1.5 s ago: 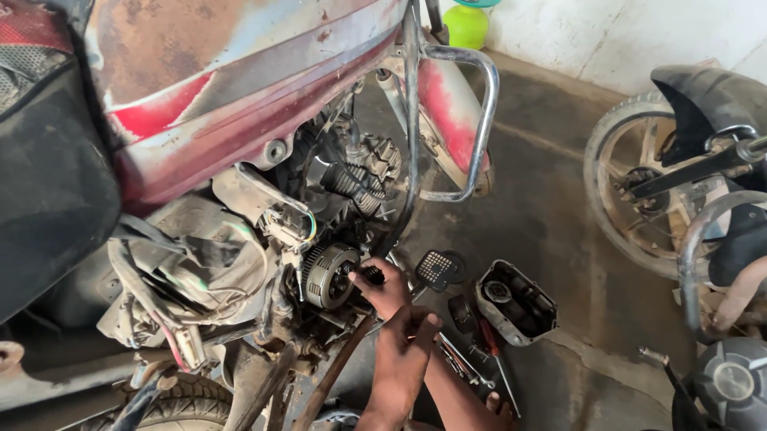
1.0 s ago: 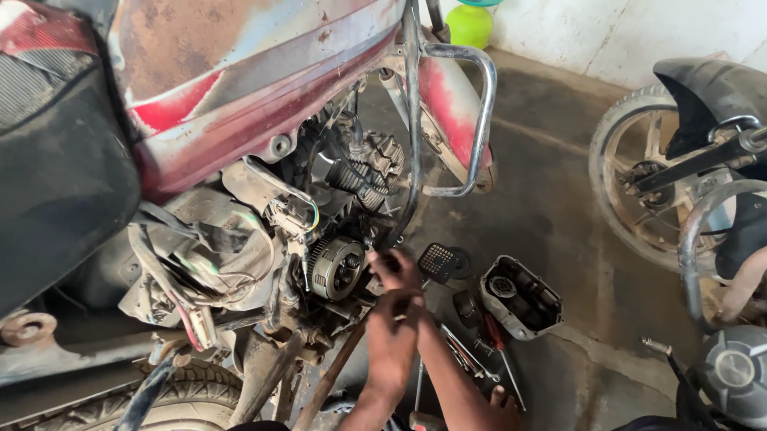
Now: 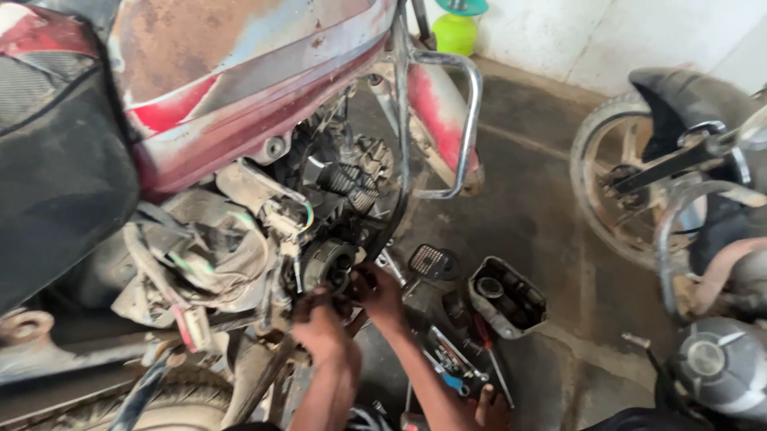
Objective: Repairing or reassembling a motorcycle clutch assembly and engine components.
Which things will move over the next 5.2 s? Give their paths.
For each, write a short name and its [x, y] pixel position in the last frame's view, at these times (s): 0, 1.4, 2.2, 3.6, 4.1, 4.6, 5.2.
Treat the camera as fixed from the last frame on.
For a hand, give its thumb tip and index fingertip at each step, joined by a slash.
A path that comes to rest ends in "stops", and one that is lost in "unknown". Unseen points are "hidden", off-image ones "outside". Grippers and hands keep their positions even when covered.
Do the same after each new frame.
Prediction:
small metal clutch spring: hidden hidden hidden hidden [340, 316] [343, 292] [334, 294]
left hand: [322, 292]/[324, 288] [285, 282]/[289, 272] [292, 282]/[290, 276] [297, 285]/[298, 281] [320, 287]/[330, 284] [303, 288]/[310, 280] [303, 283]/[311, 277]
right hand: [355, 276]/[354, 271] [337, 287]/[343, 280] [361, 264]/[356, 272] [340, 280]/[348, 271] [339, 317]/[338, 299] [342, 295]/[347, 280] [335, 295]/[339, 279]

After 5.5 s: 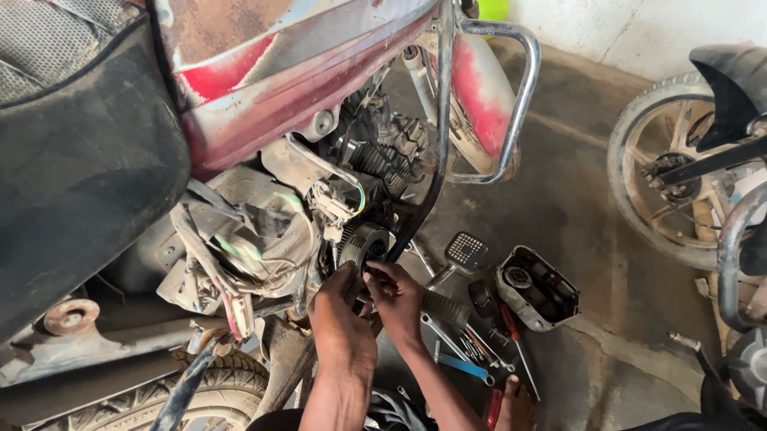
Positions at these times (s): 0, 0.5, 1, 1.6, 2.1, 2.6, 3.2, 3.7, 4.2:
metal clutch lifter plate with bearing: hidden hidden hidden hidden hidden [456, 282] [390, 283] [381, 281] [375, 277]
left hand: [341, 271]/[349, 264] [361, 268]/[373, 262] [393, 261]/[403, 256] [403, 272]/[411, 273] [404, 266]/[417, 268] [414, 282]/[420, 290] [375, 290]/[372, 278] [373, 299]/[367, 283] [369, 296]/[365, 283]
right hand: [366, 277]/[368, 264] [389, 278]/[393, 266] [518, 309]/[518, 309] [487, 322]/[502, 312] [497, 307]/[504, 307] [452, 280]/[461, 269] [400, 305]/[396, 267] [395, 286]/[395, 264] [385, 280]/[387, 263]

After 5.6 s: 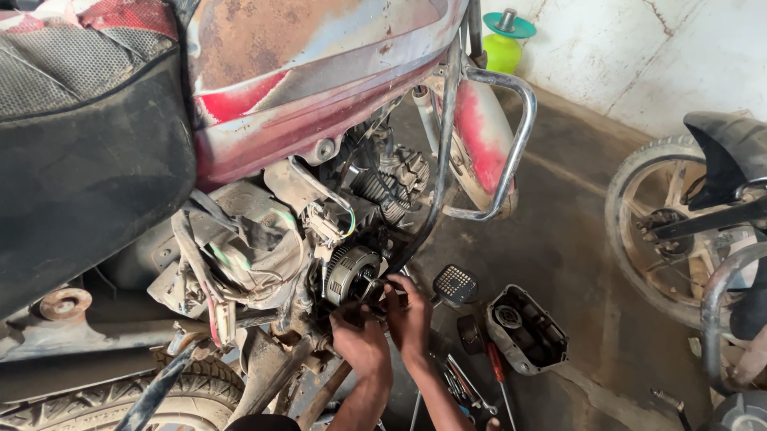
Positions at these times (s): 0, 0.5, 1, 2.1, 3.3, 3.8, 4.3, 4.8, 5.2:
left hand: [366, 307]/[358, 306] [363, 305]/[354, 306] [365, 302]/[370, 303] [364, 299]/[377, 298] [367, 300]/[369, 295] stops

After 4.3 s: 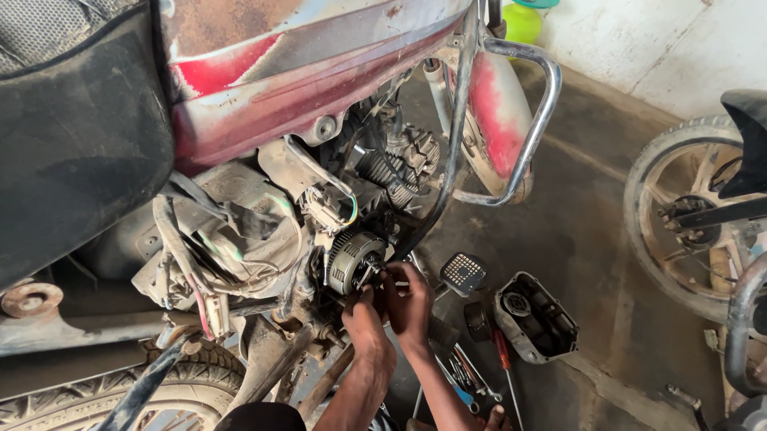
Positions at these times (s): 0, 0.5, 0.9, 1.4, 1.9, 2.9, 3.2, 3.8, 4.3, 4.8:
right hand: [384, 273]/[386, 268] [384, 270]/[384, 265] [385, 270]/[385, 268] [385, 268]/[385, 266] [385, 267]/[385, 268] [382, 264]/[384, 267] [383, 266]/[384, 263] [387, 257]/[384, 274] [385, 264]/[386, 263] [389, 258]/[388, 269]

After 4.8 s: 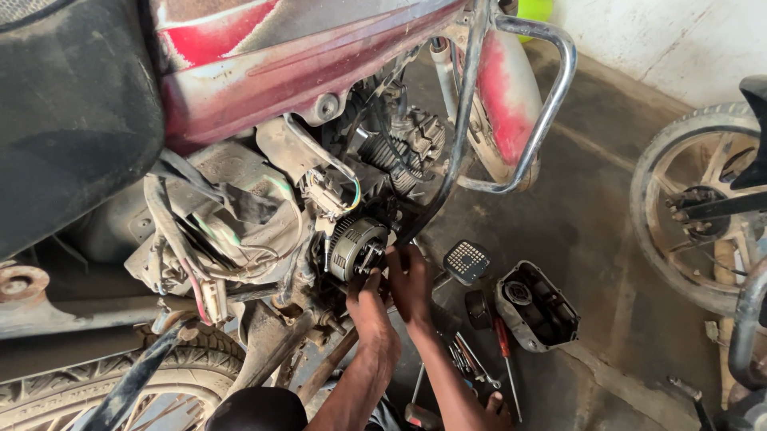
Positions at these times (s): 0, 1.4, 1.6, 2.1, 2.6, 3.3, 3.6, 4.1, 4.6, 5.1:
left hand: [375, 272]/[369, 265] [374, 282]/[368, 268] [372, 283]/[366, 269] [370, 288]/[371, 271] [369, 283]/[372, 270] [364, 280]/[368, 267] stops
right hand: [391, 247]/[389, 258] [389, 245]/[387, 263] [389, 250]/[390, 262] [372, 280]/[374, 268] [371, 292]/[374, 272] [369, 286]/[374, 272] [368, 283]/[376, 271] [370, 273]/[377, 276] stops

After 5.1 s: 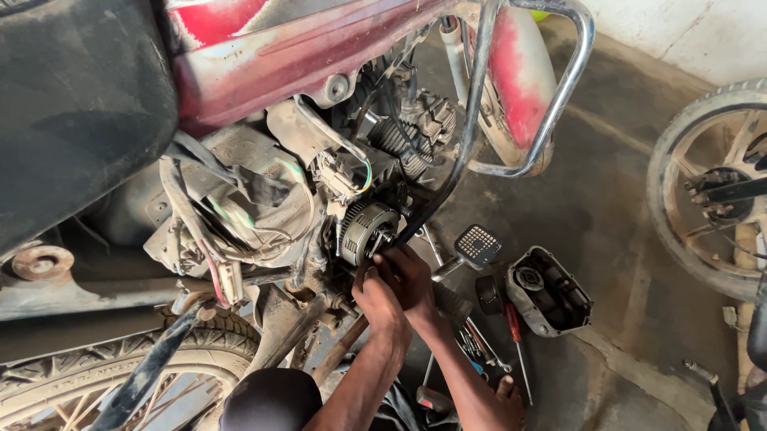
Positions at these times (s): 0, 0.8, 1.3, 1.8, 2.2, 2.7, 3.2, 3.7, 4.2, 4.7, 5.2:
left hand: [371, 266]/[379, 255] [372, 264]/[383, 260] [370, 264]/[382, 256] [373, 261]/[382, 252] [374, 259]/[384, 253] [380, 257]/[384, 248] [380, 257]/[384, 251] [375, 257]/[380, 251] [378, 249]/[383, 255] [379, 253]/[387, 252] [353, 257]/[375, 250]
right hand: [377, 259]/[383, 258] [378, 263]/[388, 253] [390, 250]/[398, 240] [393, 242]/[397, 232] [392, 237]/[400, 235] [395, 238]/[400, 230] [391, 237]/[401, 231] [395, 233]/[397, 236] [398, 256]/[397, 246] [396, 255]/[397, 254] [394, 247]/[396, 252]

